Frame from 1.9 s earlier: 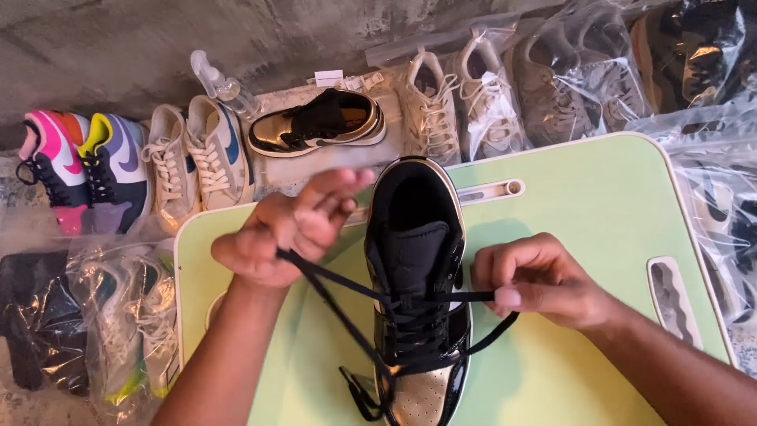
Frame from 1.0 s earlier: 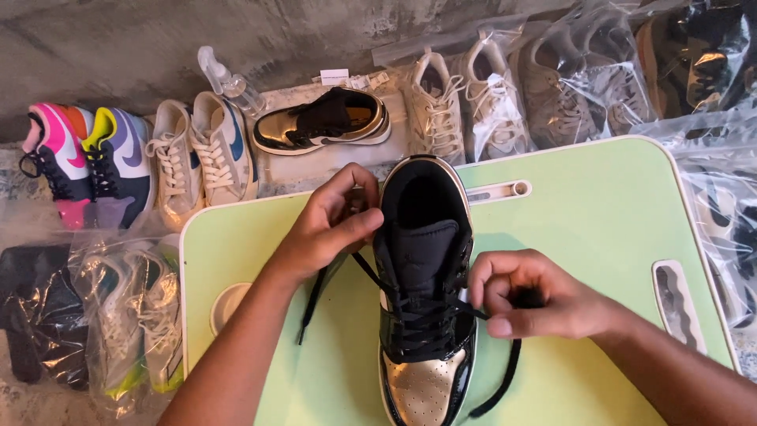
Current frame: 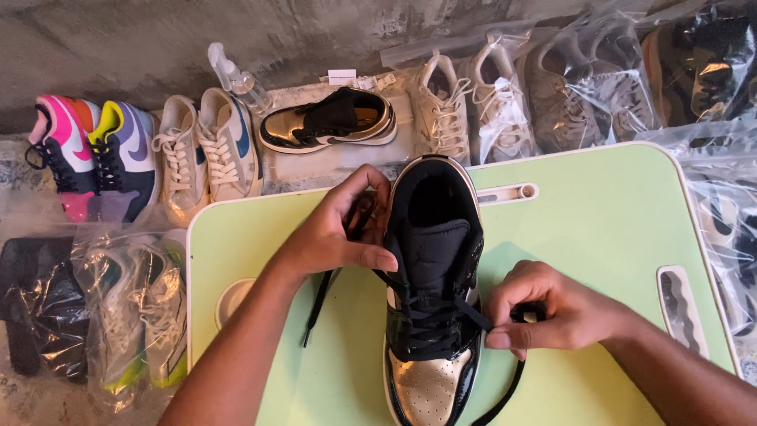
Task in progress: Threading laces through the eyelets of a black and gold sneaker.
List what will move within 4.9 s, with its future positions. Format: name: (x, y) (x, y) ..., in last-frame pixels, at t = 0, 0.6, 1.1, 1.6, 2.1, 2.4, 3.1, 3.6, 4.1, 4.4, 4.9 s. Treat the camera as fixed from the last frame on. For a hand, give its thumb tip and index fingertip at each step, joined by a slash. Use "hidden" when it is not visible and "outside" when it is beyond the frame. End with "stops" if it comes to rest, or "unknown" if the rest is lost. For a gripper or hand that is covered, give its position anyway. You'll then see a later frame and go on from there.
black shoelace: (432, 308) (433, 308) (433, 308) (433, 307) (432, 306) (432, 306) (433, 306) (432, 308) (497, 330) (473, 316) (435, 314)
left hand: (397, 264)/(382, 210) (419, 236)/(416, 232) (436, 230)/(424, 238) (433, 233)/(422, 239) (435, 249)/(421, 241) (436, 247)/(423, 242) (412, 277)/(410, 172) (382, 319)/(390, 154) (486, 291)/(475, 295) (528, 391)/(524, 361) (335, 224)/(349, 264)
right hand: (486, 340)/(514, 348) (483, 335)/(505, 343) (478, 335)/(501, 344) (484, 343)/(512, 352) (486, 341)/(514, 348) (488, 342)/(516, 350) (491, 353)/(512, 345) (491, 352)/(511, 344) (517, 372)/(502, 365) (496, 324)/(476, 289) (483, 343)/(496, 343)

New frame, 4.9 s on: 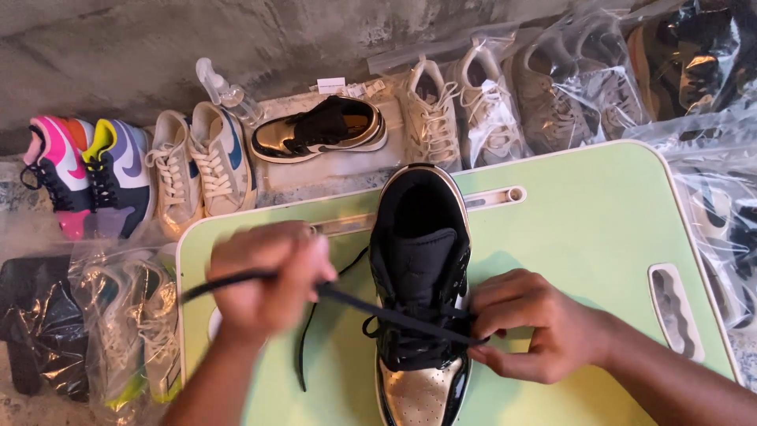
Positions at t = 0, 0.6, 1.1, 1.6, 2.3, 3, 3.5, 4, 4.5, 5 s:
left hand: (317, 237)/(333, 275) (313, 273)/(323, 265) (305, 288)/(305, 275) (295, 278)/(298, 265) (328, 264)/(341, 231) (336, 284)/(356, 275) (308, 259)/(313, 247) (361, 314)/(350, 295) (368, 294)/(360, 286) (373, 293)/(372, 278)
right hand: (470, 350)/(483, 349) (502, 349)/(489, 341) (521, 362)/(495, 350) (508, 361)/(520, 353) (508, 358)/(521, 350) (510, 363)/(519, 356) (530, 385)/(496, 371) (529, 379)/(491, 364) (530, 381)/(489, 365) (487, 323)/(482, 320)

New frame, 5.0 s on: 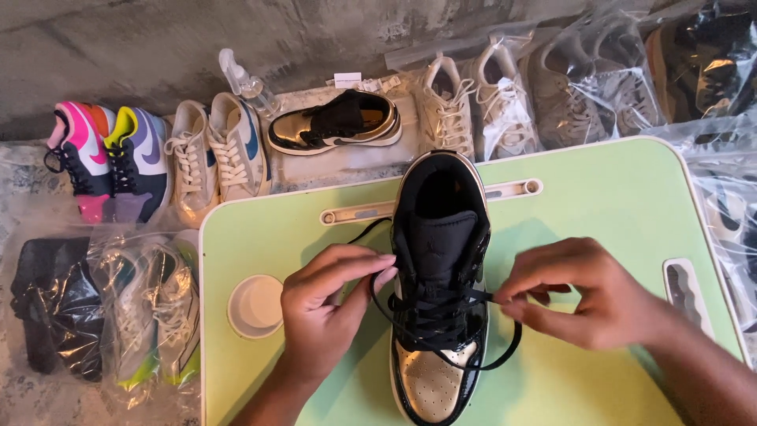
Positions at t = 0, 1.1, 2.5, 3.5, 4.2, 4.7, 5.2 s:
left hand: (392, 275)/(392, 258) (394, 273)/(393, 258) (412, 286)/(410, 245) (311, 313)/(408, 250) (314, 281)/(310, 233) (383, 314)/(367, 273) (422, 295)/(423, 291)
right hand: (504, 306)/(499, 304) (419, 258)/(419, 242) (458, 268)/(447, 260) (455, 247)/(450, 249) (464, 250)/(459, 250) stops

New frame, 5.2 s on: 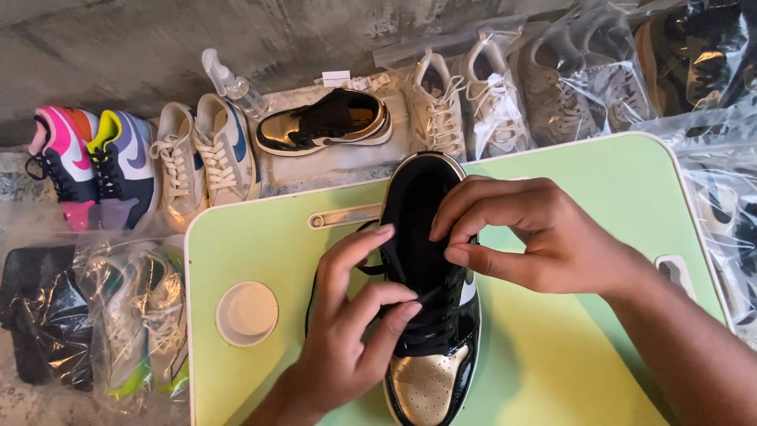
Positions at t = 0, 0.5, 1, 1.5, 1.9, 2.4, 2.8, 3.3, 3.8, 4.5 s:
black shoelace: (431, 308) (427, 301) (422, 294) (425, 295) (419, 308) (417, 308) (418, 313) (423, 314) stops
left hand: (409, 303)/(411, 299) (393, 306)/(389, 312) (377, 300)/(374, 300) (365, 293)/(371, 293) (373, 298)/(380, 293) (374, 291)/(380, 294) (376, 289)/(385, 291) (383, 284)/(392, 283) (385, 283)/(395, 282) (389, 282)/(397, 254)
right hand: (450, 256)/(447, 257) (504, 272)/(504, 271) (566, 311)/(570, 312) (563, 348)/(555, 338) (412, 279)/(415, 255) (416, 269)/(418, 266) (417, 286)/(417, 255) (446, 283)/(449, 285) (436, 282)/(445, 284) (419, 277)/(417, 263)

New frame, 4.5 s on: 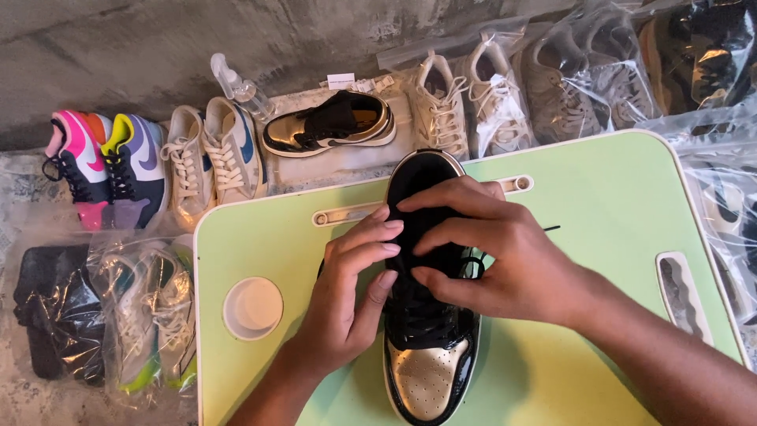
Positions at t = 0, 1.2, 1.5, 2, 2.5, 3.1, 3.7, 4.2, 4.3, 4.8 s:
black shoelace: (423, 310) (431, 305) (432, 306) (432, 305) (431, 306) (404, 310) (397, 303) (401, 303) (403, 303) (427, 309)
left hand: (388, 274)/(396, 247) (411, 289)/(407, 249) (409, 288)/(411, 250) (409, 287)/(406, 257) (409, 287)/(407, 246) (343, 321)/(361, 330) (392, 307)/(377, 277) (386, 288)/(374, 288) (388, 288)/(374, 288) (383, 280)/(369, 280)
right hand: (417, 269)/(415, 256) (430, 273)/(430, 273) (431, 279)/(436, 271) (431, 271)/(433, 271) (445, 261)/(463, 276) (412, 314)/(415, 305) (394, 319)/(394, 302) (408, 342)/(433, 299) (412, 339)/(444, 305) (464, 369)/(511, 325)

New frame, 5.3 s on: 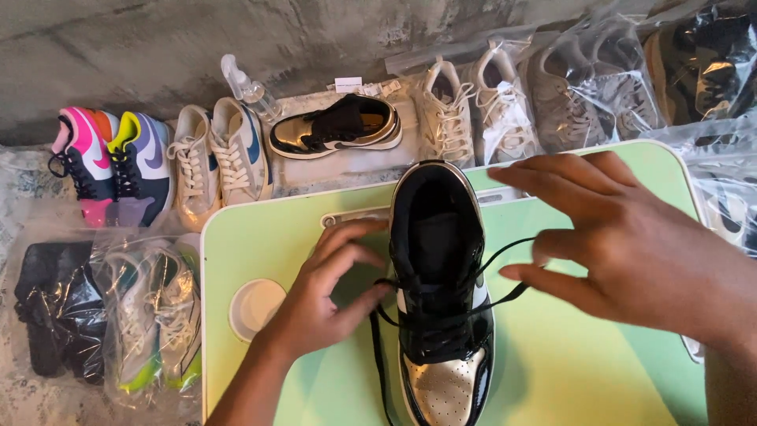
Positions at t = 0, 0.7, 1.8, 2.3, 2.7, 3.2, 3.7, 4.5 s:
black and gold sneaker: (441, 293) (445, 295) (443, 294) (445, 295) (443, 295) (446, 296) (448, 296) (460, 302)
black shoelace: (438, 312) (445, 314) (446, 311) (451, 308) (451, 306) (458, 315) (461, 307) (482, 317)
left hand: (388, 287)/(381, 273) (432, 288)/(424, 277) (441, 290)/(417, 300) (432, 296)/(412, 302) (419, 303)/(412, 303) (464, 293)/(443, 283) (421, 304)/(411, 316) (462, 317)/(427, 326)
right hand: (509, 281)/(542, 271) (438, 302)/(452, 272) (456, 294)/(507, 272) (505, 276)/(525, 263) (503, 280)/(527, 269) (513, 287)/(514, 268) (518, 282)/(531, 289) (529, 291)/(529, 296)

